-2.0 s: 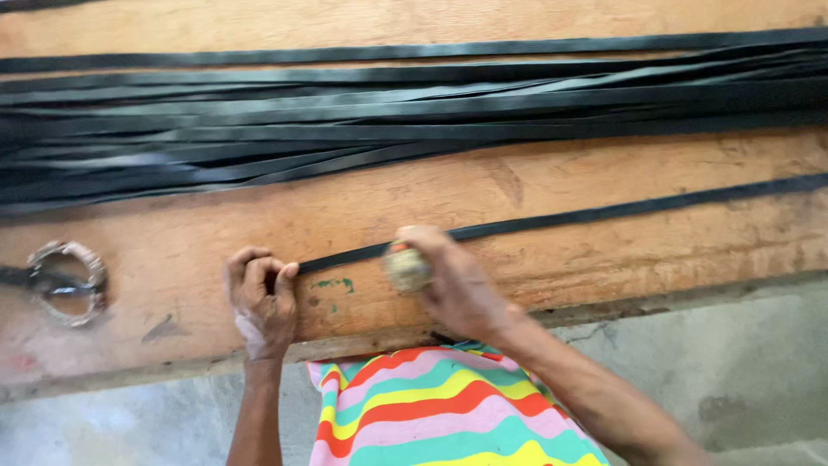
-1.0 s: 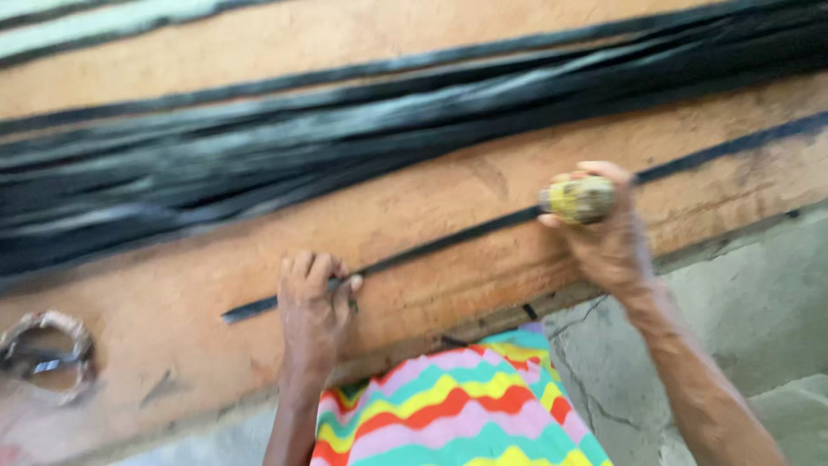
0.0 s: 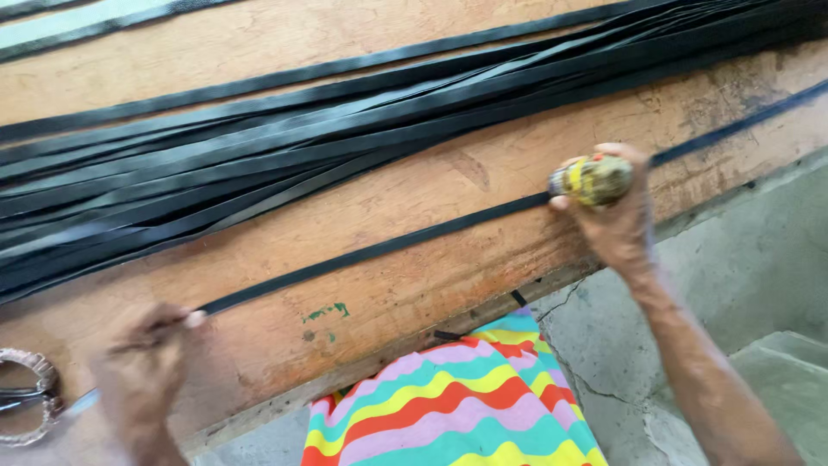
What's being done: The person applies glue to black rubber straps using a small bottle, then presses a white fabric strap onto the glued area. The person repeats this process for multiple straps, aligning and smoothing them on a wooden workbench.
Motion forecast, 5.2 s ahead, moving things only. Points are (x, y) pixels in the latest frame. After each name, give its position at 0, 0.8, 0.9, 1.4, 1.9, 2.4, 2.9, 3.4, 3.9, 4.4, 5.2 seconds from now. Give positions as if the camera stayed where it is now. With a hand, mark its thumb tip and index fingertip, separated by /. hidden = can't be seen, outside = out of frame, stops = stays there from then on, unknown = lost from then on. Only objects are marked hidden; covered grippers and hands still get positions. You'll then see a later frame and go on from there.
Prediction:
small glue bottle with yellow label: (590, 180) (662, 165) (595, 185) (556, 211) (493, 225) (667, 189) (413, 267) (636, 199) (417, 256) (701, 160) (663, 156)
long narrow black strap: (541, 199) (486, 214) (449, 225) (439, 231) (395, 245) (387, 255) (276, 265) (266, 254) (178, 258) (160, 258) (156, 261)
left hand: (187, 312)/(188, 303) (326, 267)/(320, 266) (276, 283)/(269, 284) (346, 262)/(338, 258) (276, 285)/(261, 257) (373, 257)/(366, 251) (357, 265)/(346, 243) (361, 253)/(360, 246) (367, 264)/(358, 252) (352, 271)/(345, 262) (342, 291)/(327, 285)
right hand: (549, 198)/(598, 144) (604, 187)/(673, 143) (552, 205)/(607, 154) (519, 236)/(554, 186) (464, 248)/(493, 198) (614, 206)/(681, 161) (410, 285)/(416, 238) (585, 209)/(649, 169) (413, 270)/(421, 218) (637, 166)/(716, 136) (592, 209)/(597, 192)

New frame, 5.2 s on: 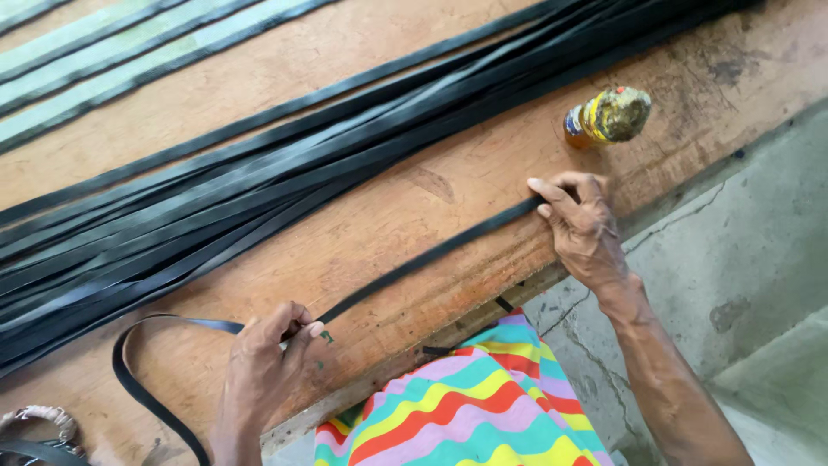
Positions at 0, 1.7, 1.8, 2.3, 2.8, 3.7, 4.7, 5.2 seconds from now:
small glue bottle with yellow label: (605, 118) (605, 118) (605, 118) (605, 118) (605, 118) (605, 118) (534, 148) (445, 152)
long narrow black strap: (132, 326) hidden hidden hidden hidden outside outside hidden
pale fabric strap with black edge and orange tip: (181, 60) (181, 60) (181, 60) outside outside (67, 453) outside (39, 382)
left hand: (316, 327)/(302, 324) outside (21, 159)/outside (366, 115)/(359, 63) (363, 115)/(308, 15) outside (449, 253)/(443, 241) (435, 259)/(454, 231)
right hand: (544, 211)/(545, 194) outside outside (446, 50)/(431, 35) (421, 58)/(412, 40) (419, 330)/(420, 297) (511, 170)/(571, 122) (455, 185)/(505, 117)

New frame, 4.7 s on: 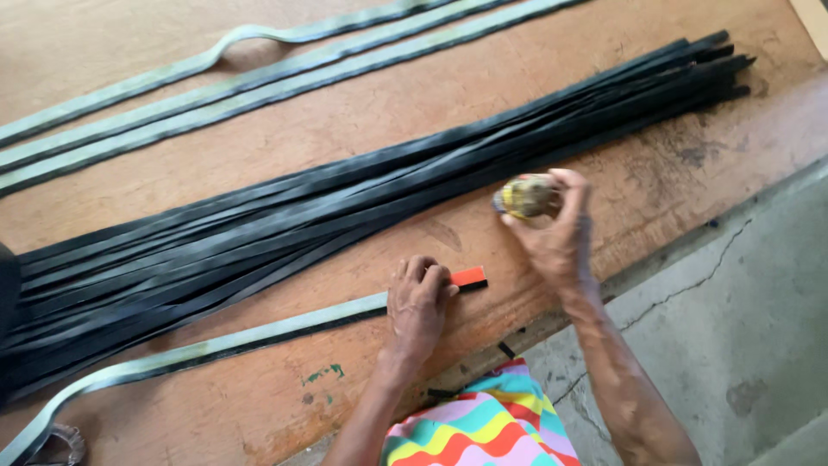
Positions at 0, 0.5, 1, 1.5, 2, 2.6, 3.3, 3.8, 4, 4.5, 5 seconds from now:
small glue bottle with yellow label: (527, 199) (451, 203) stops
pale fabric strap with black edge and orange tip: (84, 383) (110, 356) (115, 352) (129, 349) (129, 354) (134, 353) (140, 355) (147, 346) stops
left hand: (453, 289)/(447, 277) (440, 294)/(457, 267) (435, 297)/(458, 266) (443, 292)/(464, 272) (442, 299)/(467, 275) (444, 302)/(467, 274) (439, 306)/(463, 275) (410, 301)/(442, 286) (410, 303)/(441, 289) (411, 304)/(440, 289) (395, 310)/(423, 290)
right hand: (508, 217)/(554, 176) (458, 228)/(498, 172) (480, 268)/(474, 241) (558, 259)/(546, 248) (476, 268)/(475, 259) (476, 270)/(476, 260) (484, 278)/(472, 262) (504, 292)/(474, 271) (502, 291)/(474, 270) (496, 293)/(468, 271) (486, 312)/(458, 296)

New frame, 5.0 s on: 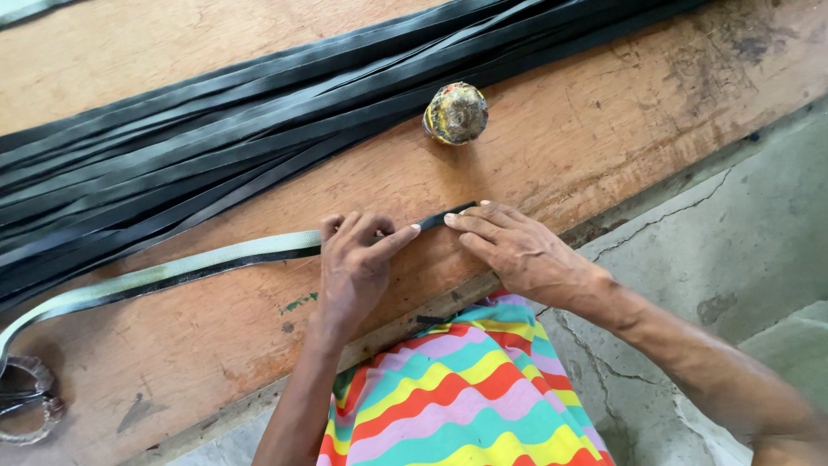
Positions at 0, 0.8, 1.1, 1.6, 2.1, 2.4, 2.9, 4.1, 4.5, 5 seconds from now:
pale fabric strap with black edge and orange tip: (65, 303) (66, 305) (69, 304) (62, 308) (68, 304) (66, 308) (63, 304) (53, 310) (100, 334) (134, 316)
left hand: (384, 249)/(419, 230) (372, 255)/(406, 237) (371, 260)/(408, 239) (375, 262)/(400, 238) (362, 263)/(388, 246) (361, 270)/(384, 247) (336, 272)/(359, 256) (313, 291)/(341, 268) (362, 268)/(393, 246) (373, 259)/(403, 238)
right hand: (489, 256)/(458, 236) (484, 256)/(456, 239) (478, 255)/(447, 232) (449, 272)/(431, 251) (466, 267)/(434, 248) (442, 273)/(408, 245) (435, 274)/(409, 259) (403, 289)/(360, 262) (427, 261)/(392, 238) (461, 252)/(431, 211)

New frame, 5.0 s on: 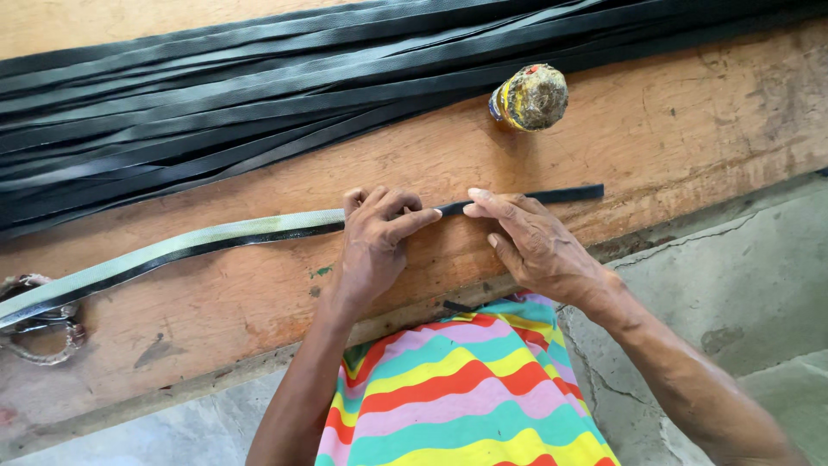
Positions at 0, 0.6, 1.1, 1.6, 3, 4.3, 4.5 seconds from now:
pale fabric strap with black edge and orange tip: (155, 255) (160, 257) (159, 257) (152, 260) (168, 255) (212, 238) (213, 240)
left hand: (401, 233)/(437, 216) (394, 239)/(436, 215) (375, 238)/(409, 221) (369, 242)/(404, 223) (379, 240)/(406, 220) (385, 231)/(418, 217) (383, 233)/(419, 216)
right hand: (494, 239)/(474, 192) (484, 251)/(453, 216) (472, 251)/(453, 229) (465, 249)/(436, 222) (466, 230)/(446, 216) (496, 233)/(456, 205) (493, 234)/(452, 205)

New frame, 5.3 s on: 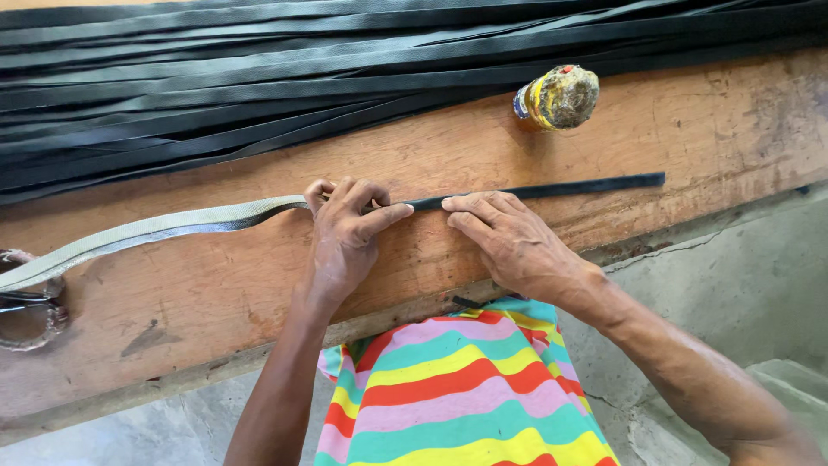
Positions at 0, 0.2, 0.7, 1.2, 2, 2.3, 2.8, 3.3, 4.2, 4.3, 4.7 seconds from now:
pale fabric strap with black edge and orange tip: (210, 220) (209, 220) (202, 219) (196, 222) (255, 199) (260, 198) (267, 198) (259, 202) (260, 209) (259, 209) (252, 216)
left hand: (372, 221)/(409, 212) (370, 223)/(408, 213) (361, 232)/(400, 207) (352, 233)/(379, 217) (402, 220)/(437, 194) (377, 230)/(421, 213) (380, 229)/(422, 211) (360, 226)/(398, 215) (350, 233)/(388, 217) (353, 234)/(389, 216) (330, 239)/(363, 219)
right hand: (485, 246)/(451, 221) (485, 248)/(450, 221) (455, 255)/(428, 221) (460, 253)/(427, 228) (488, 232)/(464, 202) (485, 233)/(462, 204) (482, 238)/(457, 207) (472, 248)/(441, 227) (441, 251)/(417, 214) (434, 253)/(410, 215) (444, 259)/(416, 228)

